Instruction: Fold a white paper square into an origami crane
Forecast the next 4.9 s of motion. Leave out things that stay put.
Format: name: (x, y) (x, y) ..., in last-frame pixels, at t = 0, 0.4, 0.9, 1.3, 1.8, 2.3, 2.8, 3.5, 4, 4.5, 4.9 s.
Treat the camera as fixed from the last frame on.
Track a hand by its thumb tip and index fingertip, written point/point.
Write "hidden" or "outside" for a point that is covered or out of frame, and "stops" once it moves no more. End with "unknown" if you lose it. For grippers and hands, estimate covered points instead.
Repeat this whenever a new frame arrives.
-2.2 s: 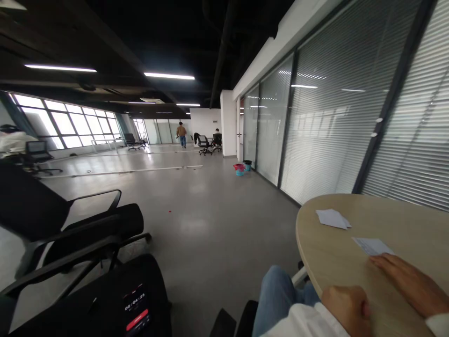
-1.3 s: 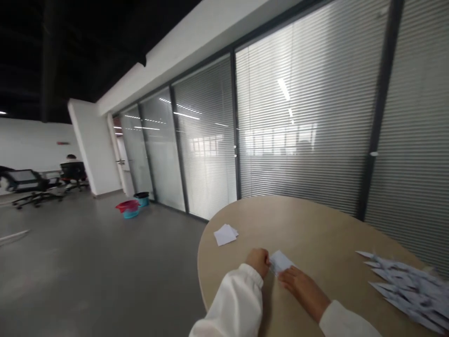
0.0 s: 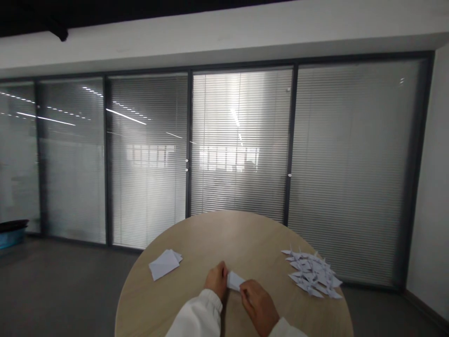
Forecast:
white paper square: (236, 281) (243, 279) (248, 279) (249, 276) (248, 272) (250, 270) (242, 272) (247, 286) stops
left hand: (223, 272)/(226, 275) (228, 259)/(230, 264) (240, 278)/(237, 278) (237, 270)/(235, 284) (236, 272)/(237, 271) (238, 273)/(237, 276) (243, 281)/(231, 256) (248, 291)/(239, 258) (248, 291)/(240, 258) (248, 292)/(240, 258) (247, 287)/(239, 259)
right hand: (244, 291)/(241, 295) (261, 273)/(258, 277) (265, 272)/(263, 275) (269, 272)/(267, 275) (260, 278)/(260, 269) (261, 278)/(258, 278) (255, 283)/(253, 281) (255, 281)/(252, 276) (255, 281)/(252, 278) stops

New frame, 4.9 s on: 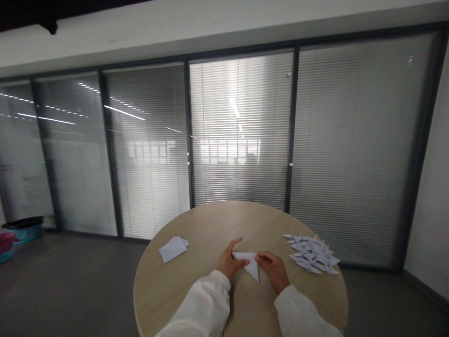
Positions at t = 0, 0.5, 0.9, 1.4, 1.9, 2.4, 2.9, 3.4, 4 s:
left hand: (250, 263)/(242, 240) (244, 251)/(242, 251) (241, 247)/(241, 253) (245, 250)/(243, 254) (248, 256)/(248, 255) (249, 258)/(248, 255) (249, 257)/(248, 255) (252, 262)/(253, 264) (253, 262)/(253, 274)

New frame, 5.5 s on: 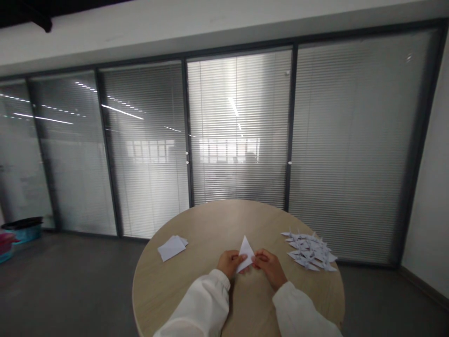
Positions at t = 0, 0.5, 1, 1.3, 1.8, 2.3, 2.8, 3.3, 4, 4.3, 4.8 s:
white paper square: (246, 255) (244, 261) (243, 267) (242, 270) (243, 268) (246, 258) (249, 251) (254, 246) (245, 254) stops
left hand: (247, 255)/(249, 264) (246, 253)/(242, 262) (245, 250)/(242, 259) (242, 246)/(243, 252) (241, 245)/(243, 251) (247, 254)/(244, 265) (248, 255)/(245, 265) (245, 252)/(246, 261) (243, 251)/(242, 253) (242, 248)/(240, 255) (245, 252)/(245, 252)
right hand: (252, 257)/(254, 259) (251, 261)/(254, 262) (250, 264)/(253, 266) (249, 267)/(252, 269) (250, 265)/(252, 266) (254, 258)/(255, 259) (256, 254)/(258, 255) (260, 251)/(261, 251) (258, 252)/(254, 256) (256, 255)/(254, 265) (253, 257)/(256, 267)

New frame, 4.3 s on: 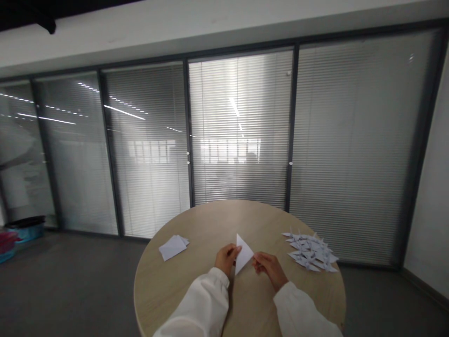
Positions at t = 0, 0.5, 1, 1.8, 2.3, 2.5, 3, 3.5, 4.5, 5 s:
white paper square: (243, 255) (246, 256) (247, 261) (244, 257) (244, 256) (245, 255) (247, 259) (249, 261) (251, 265) (251, 265)
left hand: (242, 247)/(241, 255) (245, 252)/(245, 251) (248, 256)/(250, 251) (245, 255)/(243, 256) (244, 257)/(245, 253) (244, 255)/(243, 251) (246, 255)/(247, 256) (252, 267)/(251, 264) (252, 264)/(249, 267) (253, 264)/(249, 267)
right hand: (256, 254)/(254, 264) (254, 256)/(256, 266) (251, 259)/(253, 267) (257, 258)/(255, 244) (251, 270)/(248, 266) (250, 270)/(249, 268) (252, 259)/(252, 263) stops

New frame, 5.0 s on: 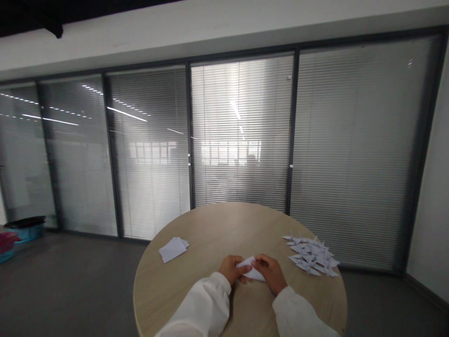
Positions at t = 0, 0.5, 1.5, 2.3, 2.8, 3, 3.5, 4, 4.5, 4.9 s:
left hand: (253, 268)/(249, 271) (253, 270)/(247, 269) (242, 251)/(241, 251) (241, 247)/(238, 256) (248, 257)/(247, 262) (249, 259)/(248, 261) (250, 261)/(249, 259) (250, 263)/(249, 260) (252, 263)/(252, 268) (251, 261)/(249, 272)

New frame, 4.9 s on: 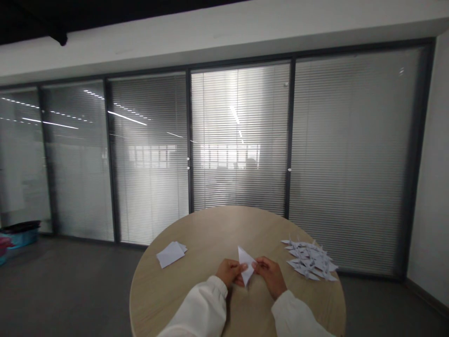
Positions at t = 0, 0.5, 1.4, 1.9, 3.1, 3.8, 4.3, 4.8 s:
white paper square: (247, 264) (248, 261) (251, 257) (252, 255) (246, 263) (244, 268) (243, 272) (243, 274)
left hand: (248, 265)/(246, 276) (249, 266)/(250, 281) (250, 269)/(248, 283) (248, 266)/(245, 282) (246, 262)/(248, 274) (246, 260)/(243, 271) (246, 260)/(240, 270) (245, 260)/(239, 269)
right hand: (254, 263)/(253, 265) (256, 262)/(254, 263) (259, 259)/(257, 259) (260, 258)/(259, 259) (252, 265)/(251, 267) (250, 268)/(250, 270) (249, 271)/(249, 273) (248, 272)/(249, 274)

